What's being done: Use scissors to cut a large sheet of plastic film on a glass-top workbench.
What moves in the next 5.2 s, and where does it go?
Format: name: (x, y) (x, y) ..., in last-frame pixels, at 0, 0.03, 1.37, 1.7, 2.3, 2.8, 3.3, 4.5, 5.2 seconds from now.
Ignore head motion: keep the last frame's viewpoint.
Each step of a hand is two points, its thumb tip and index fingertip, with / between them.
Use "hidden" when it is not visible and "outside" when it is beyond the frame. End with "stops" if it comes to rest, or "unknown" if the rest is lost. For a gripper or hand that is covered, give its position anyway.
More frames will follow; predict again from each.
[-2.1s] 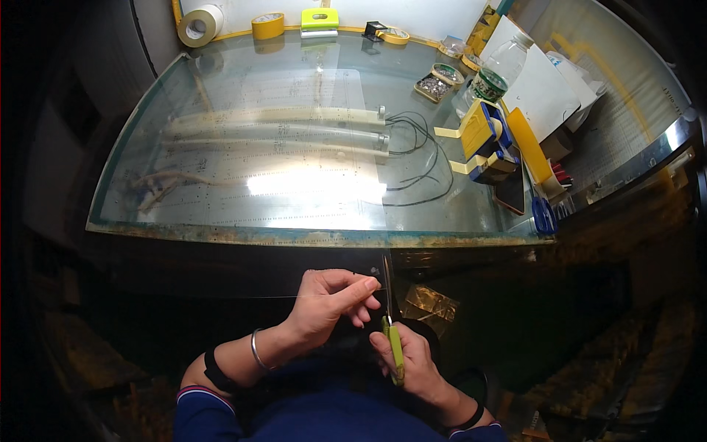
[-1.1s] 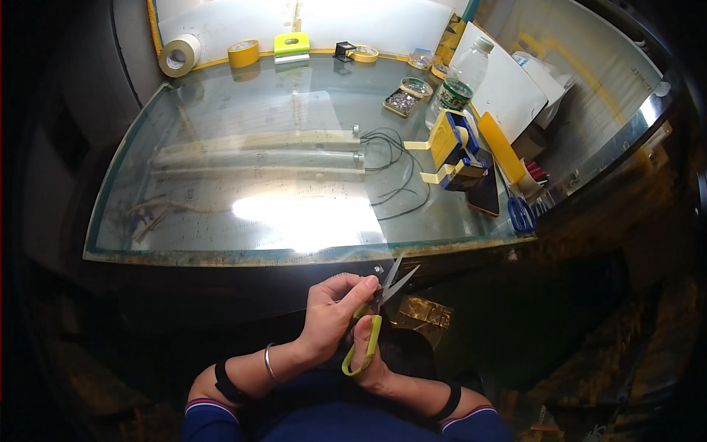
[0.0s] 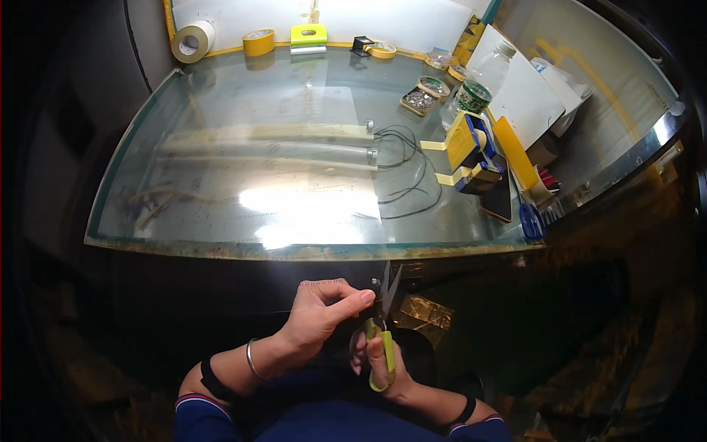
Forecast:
green-handled scissors: (382, 326) (381, 326) (385, 328) (386, 332) (393, 326) (398, 323) (404, 320) (414, 312) (421, 304)
large clear plastic film sheet: (271, 193) (269, 194) (268, 206) (268, 207) (273, 214) (278, 220) hidden (290, 233) (297, 241)
left hand: (368, 296)/(368, 307) (367, 297)/(367, 308) (366, 312)/(368, 321) (369, 317)/(372, 327) (377, 333)/(379, 344) (384, 350)/(383, 359) unknown
right hand: (375, 340)/(356, 347) (375, 341)/(359, 349) (366, 342)/(374, 355) (369, 343)/(376, 356) (376, 341)/(379, 350) (381, 337)/(383, 343) (387, 330)/(389, 345) (394, 323)/(397, 338) (401, 311)/(404, 329)

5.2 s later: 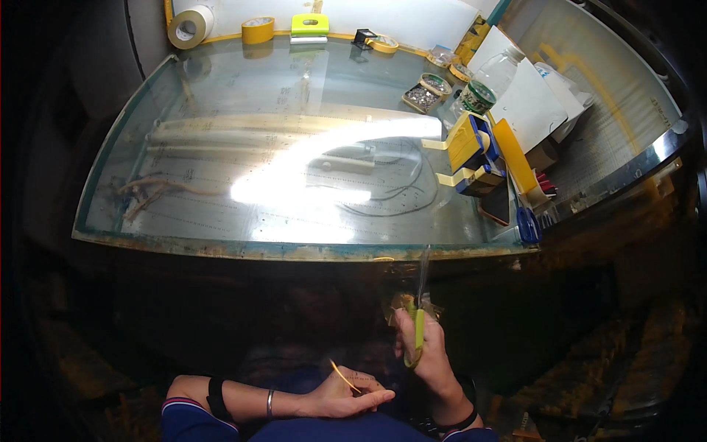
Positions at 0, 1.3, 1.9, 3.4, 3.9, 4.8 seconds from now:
green-handled scissors: (419, 306) (443, 280) (461, 267) (493, 232) (508, 221) (368, 312)
large clear plastic film sheet: (293, 238) (305, 240) (314, 237) (318, 237) (320, 230) (250, 154)
left hand: (390, 397)/(384, 402) (384, 404)/(377, 409) (380, 404)/(374, 406) (380, 403)/(371, 403) (380, 402)/(368, 405) (166, 288)/(150, 261)
right hand: (399, 313)/(401, 330) (425, 285)/(422, 301) (443, 267)/(438, 289) (479, 231)/(471, 250) (491, 219)/(485, 241) (347, 322)/(346, 336)

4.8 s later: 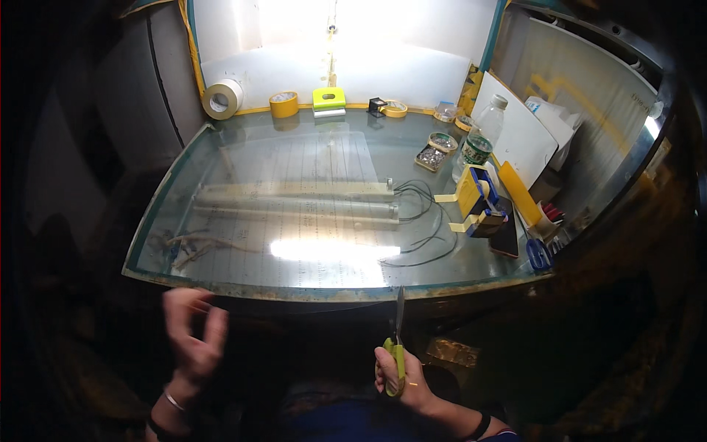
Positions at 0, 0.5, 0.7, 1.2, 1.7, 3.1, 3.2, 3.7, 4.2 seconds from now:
green-handled scissors: (397, 343) (408, 343) (409, 348) hidden hidden (429, 335) (428, 335) (424, 342) (419, 359)
large clear plastic film sheet: (293, 219) (292, 221) (284, 238) (268, 224) (275, 230) (321, 228) (321, 229) (322, 230) (313, 229)
left hand: (223, 321)/(212, 299) (374, 290)/(396, 308) (380, 288)/(399, 307) (360, 285)/(378, 290) (391, 302)/(398, 309) (403, 324)/(409, 325) (402, 324)/(408, 326) (392, 326)/(397, 332) (367, 332)/(372, 338)
right hand: (378, 351)/(379, 365) (392, 345)/(390, 361) (395, 358)/(392, 368) (441, 347)/(454, 356) (478, 343)/(456, 353) (417, 339)/(395, 347) (417, 338)/(395, 348) (419, 352)/(395, 360) (411, 369)/(405, 385)

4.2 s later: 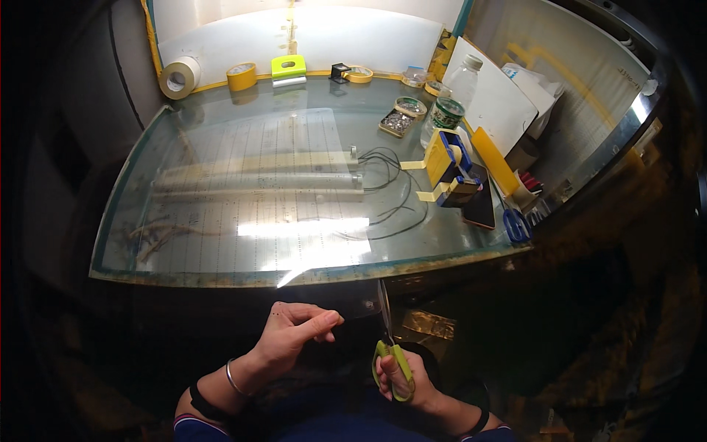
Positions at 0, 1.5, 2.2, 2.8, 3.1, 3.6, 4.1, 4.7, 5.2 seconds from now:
green-handled scissors: (391, 344) (419, 206) (424, 201) (423, 200) (423, 200) (407, 284) (376, 336) (383, 324) (407, 200)
large clear plastic film sheet: (268, 207) (257, 182) (255, 199) (240, 194) (240, 197) (239, 208) (251, 214) (252, 214) (245, 187)
left hand: (331, 317)/(338, 323) (126, 288)/(132, 265) (247, 333)/(237, 305) (323, 297)/(339, 307) (336, 306)/(349, 313) (327, 295)/(341, 297) (348, 306)/(360, 307) (347, 315)/(357, 316) (258, 380)/(254, 353)
right hand: (382, 356)/(378, 371) (402, 205)/(392, 220) (412, 201)/(399, 218) (410, 203)/(400, 219) (409, 204)/(399, 219) (384, 294)/(377, 303) (360, 348)/(346, 346) (373, 336)/(360, 346) (392, 204)/(386, 216)

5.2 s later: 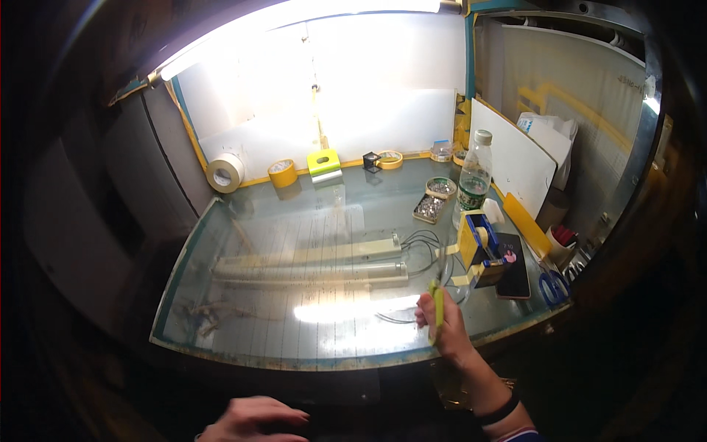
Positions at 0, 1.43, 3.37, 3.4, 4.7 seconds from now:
green-handled scissors: (439, 290) (452, 287) (389, 287) (393, 286) (450, 279)
large clear plastic film sheet: (293, 293) (297, 294) (171, 272) (174, 267) (285, 316)
left hand: outside/(300, 422) (188, 288)/(173, 270) unknown
right hand: (424, 296)/(422, 306) (439, 289)/(428, 304) (402, 307)/(412, 292) (402, 304)/(414, 290) (432, 276)/(438, 280)

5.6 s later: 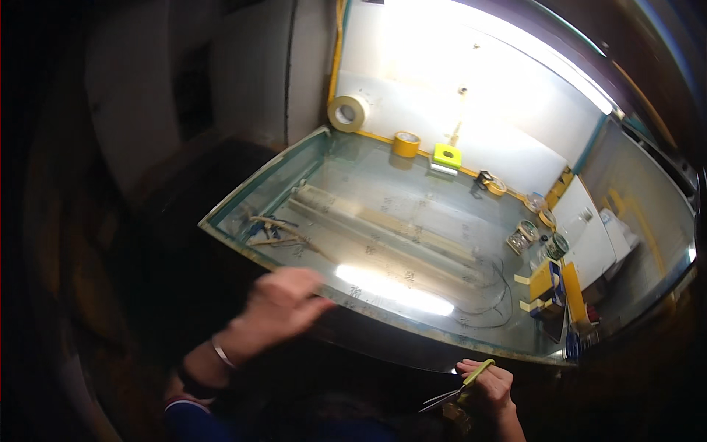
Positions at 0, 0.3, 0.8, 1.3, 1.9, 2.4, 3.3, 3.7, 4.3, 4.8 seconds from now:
green-handled scissors: (462, 388) (446, 392) (493, 339) (509, 329) (489, 387) (463, 414) (456, 407) stops
large clear plastic film sheet: (381, 271) (392, 276) (428, 262) (446, 224) (420, 266) (410, 279) (423, 279) stops
left hand: (328, 306)/(321, 284) (242, 281)/(241, 292) (179, 169)/(229, 139) (394, 357)/(421, 340) (391, 367)/(411, 339) (428, 372)/(427, 384) unknown
right hand: (468, 377)/(468, 374) (462, 378)/(461, 372) (475, 343)/(484, 331) (483, 326)/(482, 326) (473, 396)/(467, 390) (452, 421)/(439, 423) (446, 414)/(433, 418) (446, 413)/(434, 421) (440, 415)/(438, 428) (440, 415)/(437, 429)

